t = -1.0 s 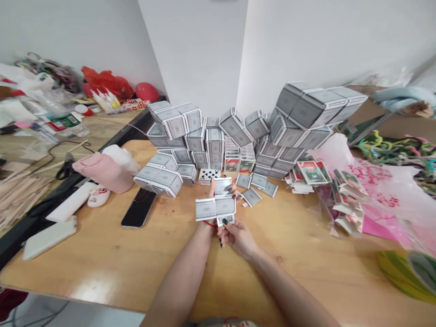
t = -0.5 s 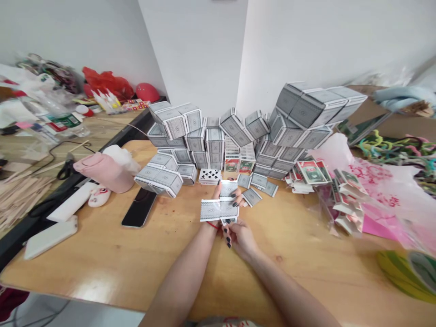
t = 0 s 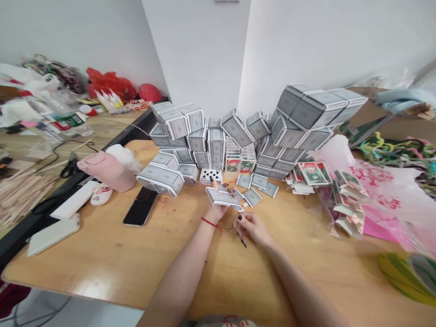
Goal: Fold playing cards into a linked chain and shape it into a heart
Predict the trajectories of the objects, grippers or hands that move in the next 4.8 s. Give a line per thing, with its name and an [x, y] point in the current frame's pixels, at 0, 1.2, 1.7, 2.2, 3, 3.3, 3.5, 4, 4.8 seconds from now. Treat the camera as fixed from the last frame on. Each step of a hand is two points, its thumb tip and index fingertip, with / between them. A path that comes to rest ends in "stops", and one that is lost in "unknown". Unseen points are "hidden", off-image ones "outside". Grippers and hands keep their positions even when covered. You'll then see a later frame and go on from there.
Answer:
linked chain of folded playing cards: [223, 197] [234, 207] [229, 208] [228, 209] [230, 211] [229, 211] [230, 211] [246, 195] [240, 193]
left hand: [220, 182]/[229, 182] [234, 186]/[246, 191] [236, 187]/[248, 195] [229, 189]/[236, 201] [235, 189]/[238, 202] [235, 189]/[239, 204] [235, 187]/[240, 202] [221, 182]/[235, 182] [217, 184]/[221, 180]
right hand: [237, 217]/[236, 224] [247, 203]/[243, 200] [239, 210]/[238, 214] [241, 212]/[240, 210] [242, 208]/[240, 215] [243, 206]/[240, 217] [242, 206]/[240, 218] [257, 199]/[254, 202] [254, 199]/[252, 201]

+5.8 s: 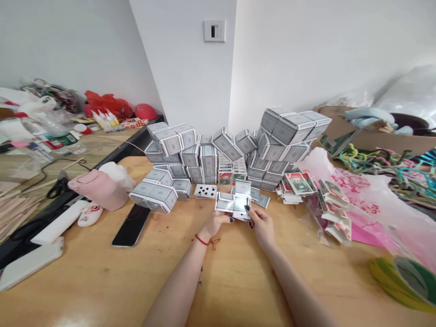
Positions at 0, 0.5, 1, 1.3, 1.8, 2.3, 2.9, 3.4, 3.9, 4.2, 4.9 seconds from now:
linked chain of folded playing cards: [234, 203] [226, 202] [221, 202] [223, 204] [225, 210] [222, 207] [227, 210] [228, 211] [230, 214] stops
black-suit playing card: [236, 199] [253, 204] [250, 210] [250, 213] [253, 218] [246, 211] stops
left hand: [234, 217]/[238, 211] [220, 202]/[222, 192] [214, 201]/[218, 190] [218, 202]/[220, 191] [223, 205]/[227, 196] [220, 201]/[221, 192] [224, 203]/[224, 197] [228, 205]/[228, 199] [229, 208]/[229, 202] [229, 206]/[228, 201] [228, 210]/[230, 203]
right hand: [248, 209]/[248, 218] [253, 211]/[256, 207] [251, 215]/[252, 212] [251, 218]/[250, 214] [251, 217]/[251, 214] [248, 213]/[246, 212] [249, 213]/[250, 215] [248, 212]/[247, 216] [247, 212]/[247, 217] [247, 212]/[246, 216] [244, 217]/[244, 221]

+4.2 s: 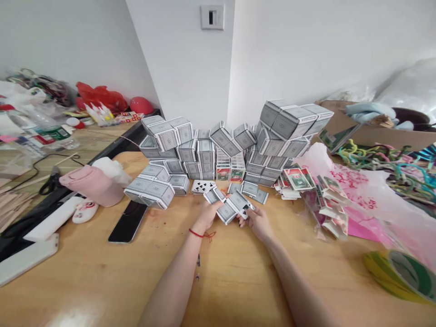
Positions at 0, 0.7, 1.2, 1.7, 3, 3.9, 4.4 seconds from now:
linked chain of folded playing cards: [227, 209] [226, 212] [226, 211] [226, 212] [227, 208] [229, 211] [235, 202]
left hand: [226, 203]/[226, 197] [226, 206]/[227, 200] [225, 204]/[228, 199] [225, 206]/[228, 197] [226, 203]/[229, 196] [228, 206]/[232, 200] [205, 192]/[211, 187]
right hand: [245, 208]/[244, 212] [242, 213]/[242, 217] [244, 211]/[243, 212] [247, 209]/[245, 215] [239, 212]/[240, 209] [246, 206]/[247, 212] [249, 206]/[252, 209]

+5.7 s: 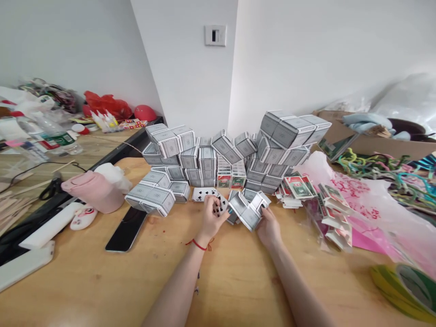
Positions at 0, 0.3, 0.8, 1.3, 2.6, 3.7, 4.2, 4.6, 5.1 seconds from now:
linked chain of folded playing cards: [248, 211] [256, 211] [255, 211] [256, 212] [251, 210] [249, 211] [247, 210] [246, 210] [240, 243]
black-suit playing card: [218, 203] [232, 216] [231, 215] [229, 213] [230, 214] [228, 216] [226, 216] [225, 214] [213, 225]
left hand: [226, 210]/[222, 208] [232, 214]/[228, 199] [230, 210]/[229, 205] [227, 208]/[226, 203] [227, 208]/[229, 204] [225, 209]/[228, 205] [224, 207]/[225, 204] [228, 210]/[228, 202] [221, 224]/[223, 218]
right hand: [261, 208]/[260, 204] [267, 207]/[268, 206] [263, 207]/[266, 206] [263, 207]/[265, 205] [256, 211]/[264, 203] [253, 212]/[264, 203] [250, 212]/[260, 203] [252, 213]/[260, 204] [245, 223]/[239, 220]

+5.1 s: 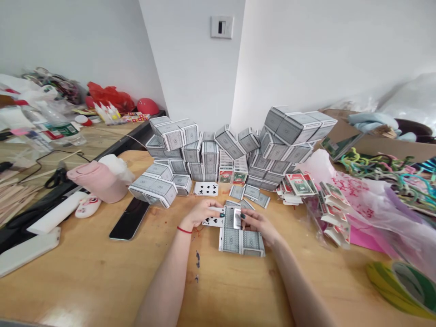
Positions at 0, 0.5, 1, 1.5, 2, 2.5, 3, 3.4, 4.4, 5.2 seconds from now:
black-suit playing card: [214, 218] [222, 206] [220, 201] [220, 202] [223, 204] [224, 206] [226, 207] [228, 207] [226, 213] [230, 213]
left hand: [221, 217]/[223, 211] [225, 206]/[224, 208] [222, 202]/[221, 203] [221, 202]/[221, 203] [220, 199]/[218, 207] [220, 201]/[219, 210] [223, 203]/[221, 211] [226, 204]/[225, 213] [226, 205]/[220, 214] [229, 208]/[229, 214]

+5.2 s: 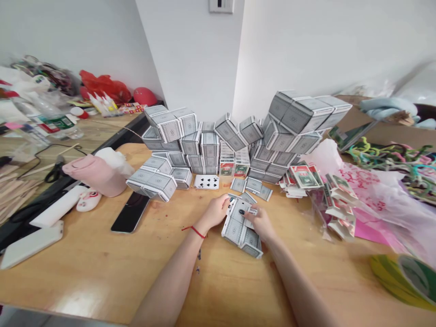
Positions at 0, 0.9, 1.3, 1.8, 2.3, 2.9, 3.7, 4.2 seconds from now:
left hand: [230, 201]/[230, 208] [233, 202]/[233, 210] [232, 202]/[229, 213] [226, 204]/[221, 214] [228, 205]/[223, 218] [230, 206]/[227, 218] [227, 218]/[220, 220] [232, 215]/[238, 210]

